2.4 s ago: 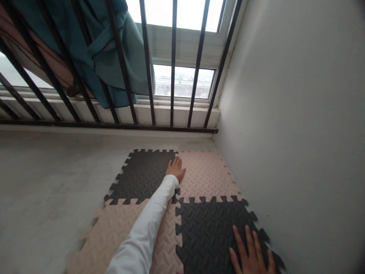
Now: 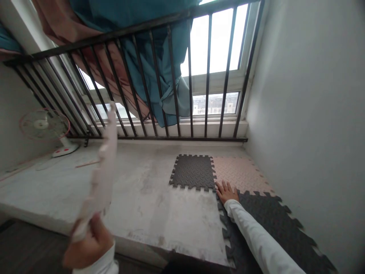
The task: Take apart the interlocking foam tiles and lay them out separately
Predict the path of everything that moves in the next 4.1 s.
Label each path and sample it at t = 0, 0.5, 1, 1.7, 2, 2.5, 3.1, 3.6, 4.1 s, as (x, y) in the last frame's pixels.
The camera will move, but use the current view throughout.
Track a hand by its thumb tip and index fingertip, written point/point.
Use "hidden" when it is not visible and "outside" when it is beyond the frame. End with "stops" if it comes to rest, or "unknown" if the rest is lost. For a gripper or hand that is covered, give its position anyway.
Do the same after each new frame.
pink foam tile: hidden (173, 162) (190, 171) (191, 171) (192, 170) (192, 170) (162, 145) (135, 199) (136, 198)
black foam tile: (194, 171) (194, 171) hidden hidden hidden hidden (165, 156) hidden hidden
right hand: (217, 189)/(217, 182) (230, 191)/(234, 184) stops

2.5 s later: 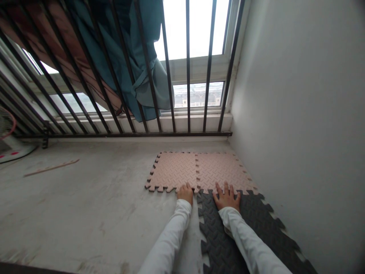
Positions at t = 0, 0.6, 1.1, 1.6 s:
pink foam tile: (172, 170) (135, 145) (93, 217) (94, 216)
left hand: (187, 189)/(187, 183) (113, 162)/(111, 161) (139, 218)/(144, 207) (205, 185)/(201, 182)

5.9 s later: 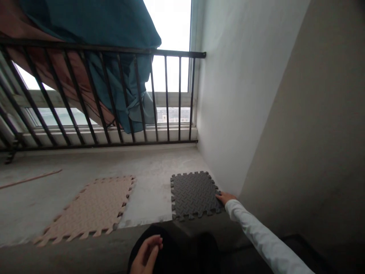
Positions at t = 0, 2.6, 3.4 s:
right hand: (217, 202)/(218, 197) (205, 199)/(209, 190) (206, 199)/(209, 190)

